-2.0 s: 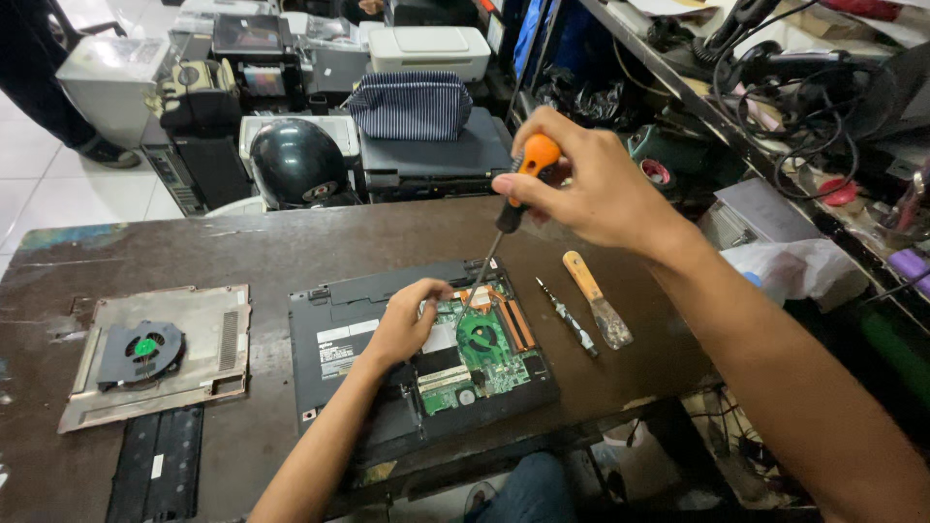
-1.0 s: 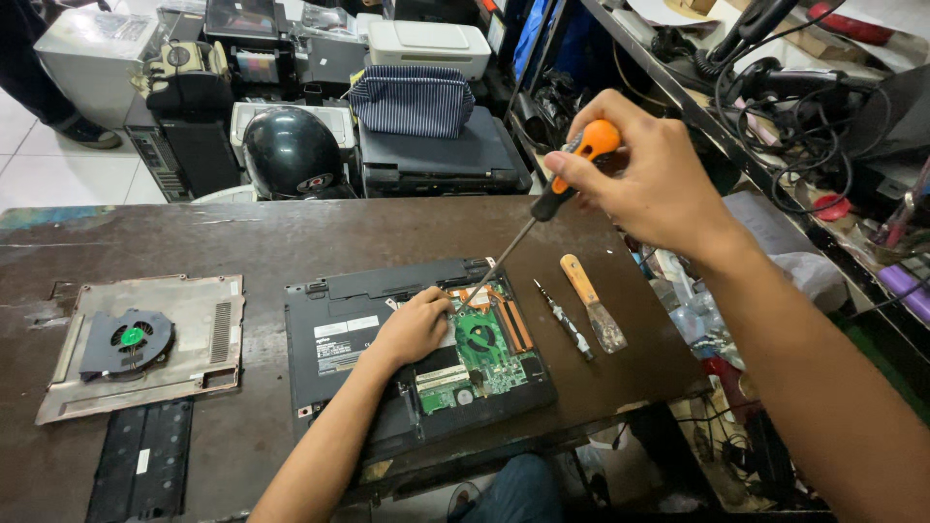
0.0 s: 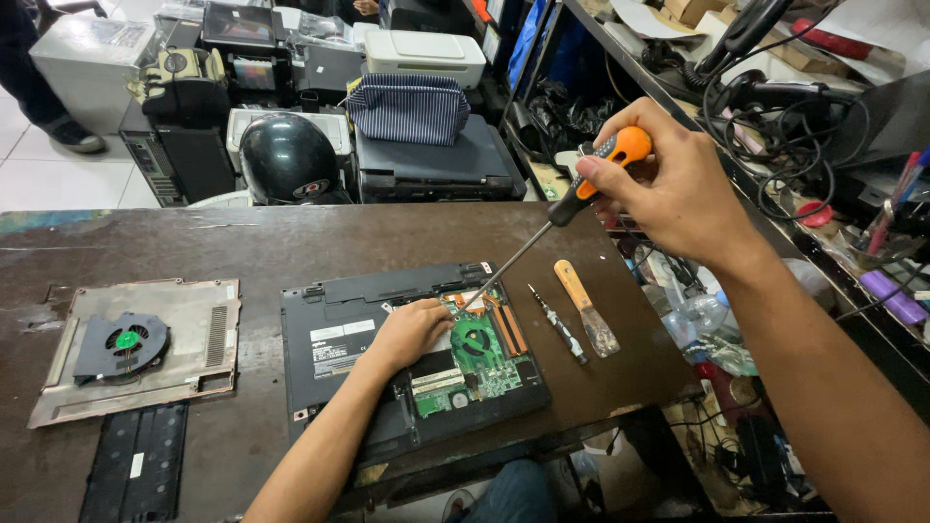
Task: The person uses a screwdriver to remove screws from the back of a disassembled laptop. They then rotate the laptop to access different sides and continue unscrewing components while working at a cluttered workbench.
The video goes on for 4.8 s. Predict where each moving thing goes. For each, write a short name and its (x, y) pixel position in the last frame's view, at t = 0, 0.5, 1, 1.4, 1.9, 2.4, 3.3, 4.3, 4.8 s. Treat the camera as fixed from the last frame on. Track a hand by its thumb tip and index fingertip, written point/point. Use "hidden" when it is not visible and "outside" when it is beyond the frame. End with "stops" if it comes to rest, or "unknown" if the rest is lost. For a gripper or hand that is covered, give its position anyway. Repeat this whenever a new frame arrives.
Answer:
long screwdriver with orange and black handle: (564, 211) (574, 217) (582, 218) (598, 213) (658, 204) (672, 261) (615, 338) (693, 386) (623, 322)
left hand: (451, 325)/(445, 324) (451, 325)/(445, 324) (451, 324)/(443, 326) (448, 316)/(450, 315) (445, 303)/(452, 295) (392, 331)/(405, 327) (410, 355)/(410, 349) (428, 410)/(433, 394) (409, 348)/(419, 337)
right hand: (578, 165)/(600, 151) (604, 182)/(610, 160) (615, 183)/(620, 165) (633, 177)/(643, 160) (728, 156)/(748, 145) (785, 211)/(763, 201) (564, 352)/(558, 348) (650, 381)/(636, 378) (585, 319)/(577, 321)

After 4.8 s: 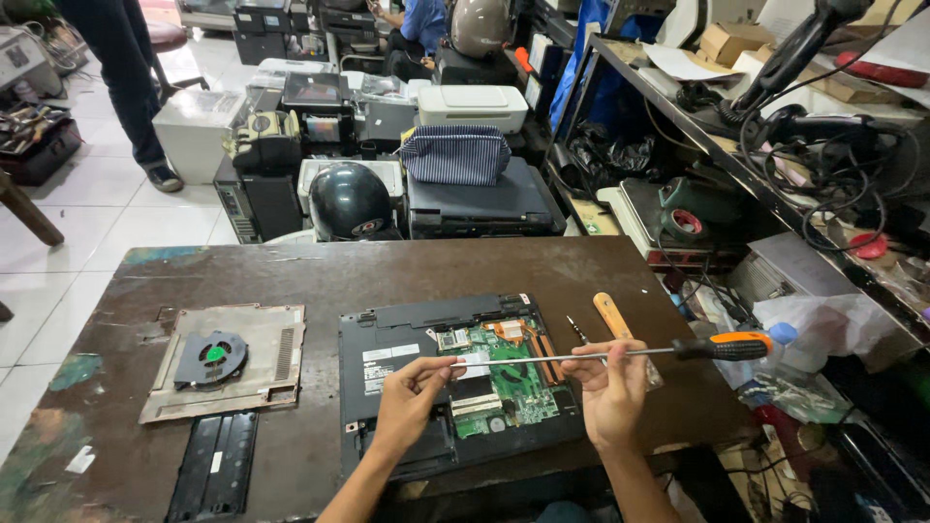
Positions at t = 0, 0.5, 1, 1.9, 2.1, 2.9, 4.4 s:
long screwdriver with orange and black handle: (657, 352) (649, 347) (658, 348) (635, 292) (635, 294) (643, 291) (662, 303)
left hand: (449, 371)/(459, 361) (453, 366)/(460, 358) (459, 367)/(460, 349) (476, 376)/(483, 354) (476, 377)/(483, 355) (477, 378)/(482, 352) (484, 362)/(479, 360)
right hand: (619, 348)/(611, 351) (611, 345)/(605, 346) (621, 344)/(615, 345) (591, 303)/(587, 306) (590, 305)/(585, 308) (597, 301)/(591, 303) (612, 309)/(607, 308)

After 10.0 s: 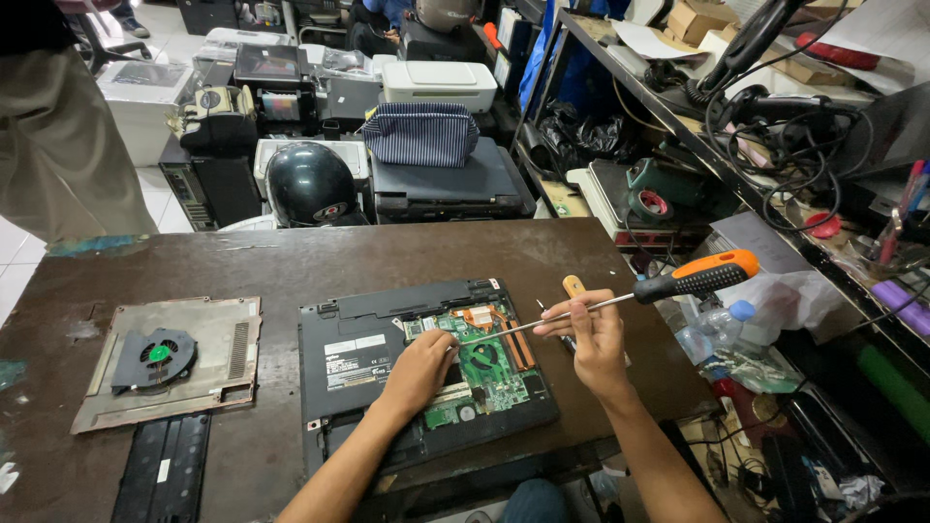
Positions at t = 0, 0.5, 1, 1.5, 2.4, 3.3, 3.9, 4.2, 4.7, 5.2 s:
long screwdriver with orange and black handle: (635, 295) (622, 288) (592, 278) (577, 276) (575, 278) (602, 289) (594, 291) (591, 291) (582, 289) (572, 297)
right hand: (583, 305)/(576, 303) (573, 300)/(567, 300) (546, 293)/(542, 295) (533, 292)/(530, 295) (531, 295)/(526, 297) (551, 301)/(546, 302) (547, 304)/(540, 306) (541, 306)/(535, 307) (533, 305)/(529, 307) (524, 313)/(519, 315)

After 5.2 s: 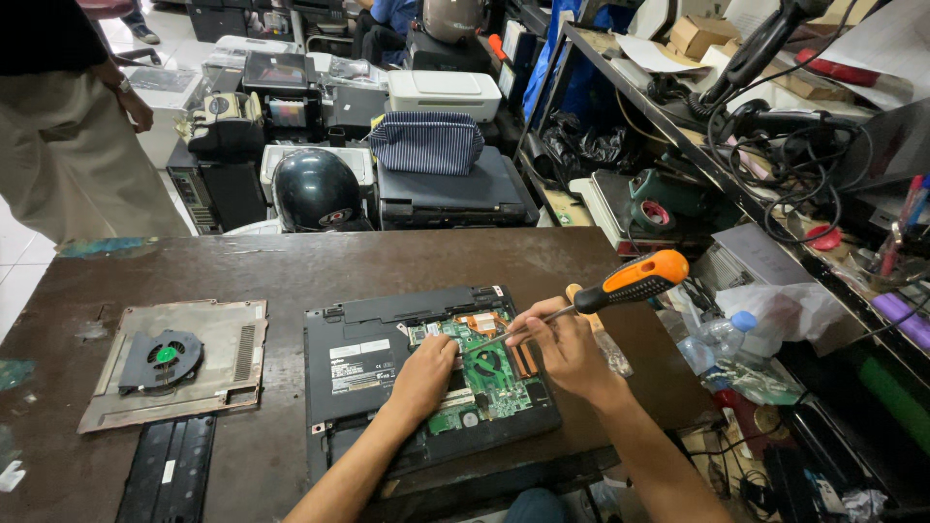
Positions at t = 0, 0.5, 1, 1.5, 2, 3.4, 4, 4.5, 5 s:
long screwdriver with orange and black handle: (578, 305) (583, 305) (586, 306) (587, 305) (587, 305) (583, 292) (582, 294) (600, 290) (608, 290)
right hand: (530, 320)/(525, 322) (533, 318)/(529, 319) (535, 318)/(532, 319) (536, 317)/(532, 319) (537, 316)/(532, 318) (538, 307)/(533, 308) (536, 309)/(533, 309) (556, 302)/(552, 303) (562, 303)/(560, 304)

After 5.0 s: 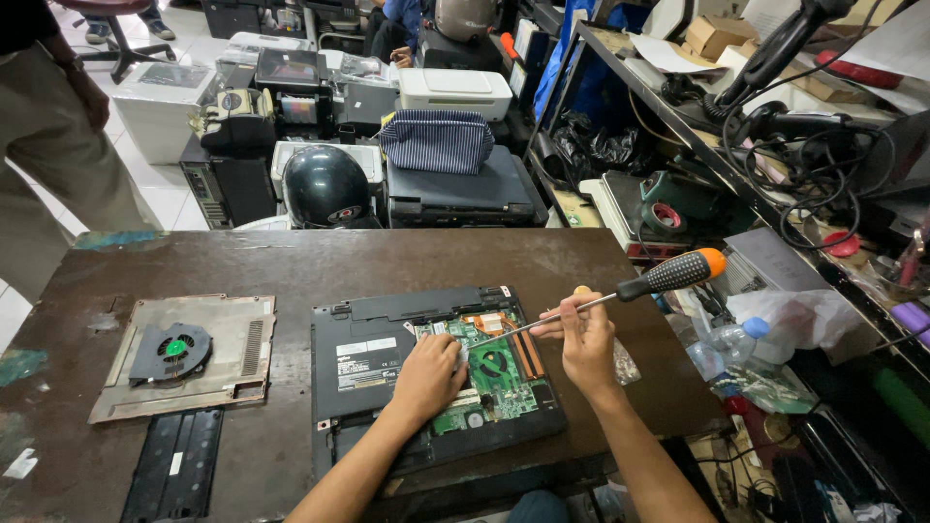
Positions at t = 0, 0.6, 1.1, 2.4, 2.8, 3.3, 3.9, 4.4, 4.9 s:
long screwdriver with orange and black handle: (618, 293) (609, 293) (579, 286) (598, 295) (600, 299) (627, 306) (687, 350) (626, 329) (614, 412)
left hand: (464, 368)/(459, 351) (464, 367)/(459, 352) (464, 366)/(459, 352) (462, 366)/(462, 353) (461, 366)/(461, 358) (463, 363)/(468, 350) (372, 355)/(358, 360) (298, 419)/(295, 406) (351, 443)/(321, 394)
right hand: (571, 305)/(568, 306) (563, 305)/(561, 306) (538, 302)/(537, 304) (555, 306)/(552, 309) (555, 309)/(551, 312) (576, 315)/(572, 316) (634, 355)/(629, 356) (624, 357)/(599, 355) (610, 443)/(603, 428)

